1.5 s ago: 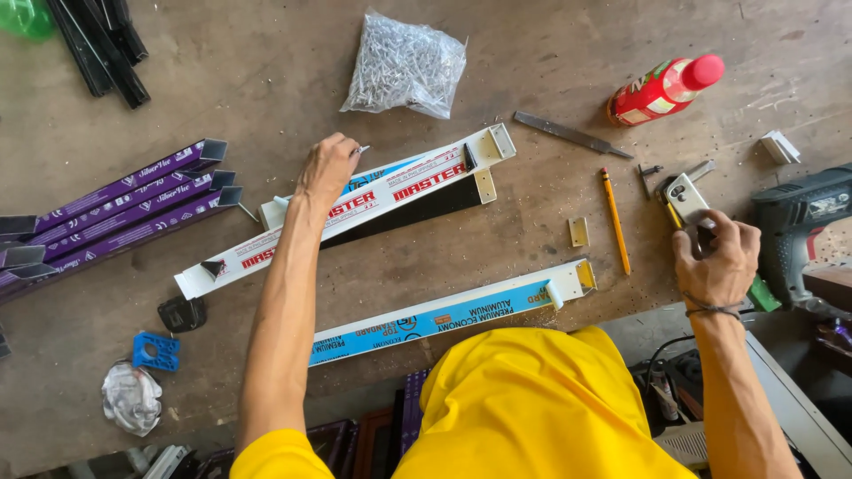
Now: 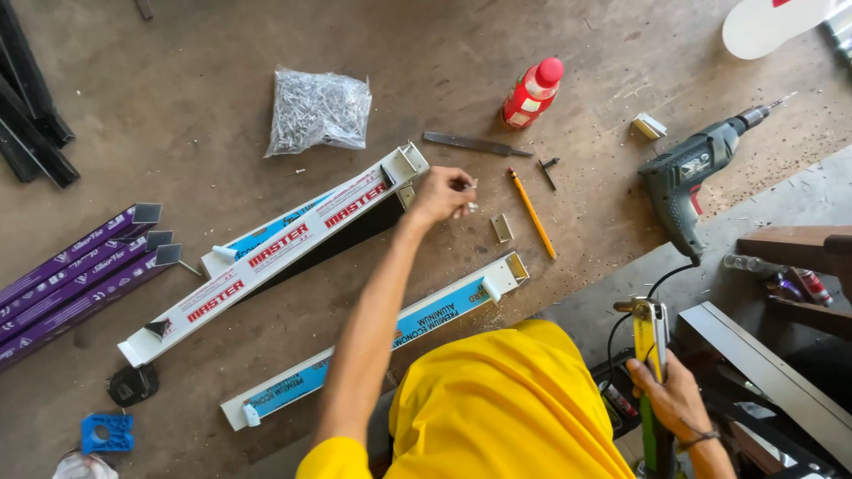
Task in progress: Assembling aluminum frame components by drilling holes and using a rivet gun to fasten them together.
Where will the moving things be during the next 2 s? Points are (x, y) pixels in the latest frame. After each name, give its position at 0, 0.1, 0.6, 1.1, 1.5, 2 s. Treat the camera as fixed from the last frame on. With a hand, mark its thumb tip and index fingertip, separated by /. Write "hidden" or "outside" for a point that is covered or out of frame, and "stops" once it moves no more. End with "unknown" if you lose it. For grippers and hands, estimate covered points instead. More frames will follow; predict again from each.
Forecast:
hand rivet gun with green and black handles: (651, 370) (652, 365) (647, 358) (708, 341) (597, 278) (578, 282)
small bunch of silver rivets: (470, 201) (502, 192) (490, 194) (490, 194) hidden hidden
single silver rivet: (300, 170) (300, 170) (281, 155) (276, 171) (496, 215) (542, 218)
left hand: (475, 198)/(476, 194) (493, 197)/(495, 191) (280, 155)/(270, 153) (276, 177)/(269, 180) (497, 223)/(495, 197) (539, 219)/(523, 197)
right hand: (634, 365)/(642, 368) (632, 368)/(643, 377) (630, 368)/(642, 372) (702, 364)/(718, 393) (624, 277)/(571, 272) (599, 284)/(553, 294)

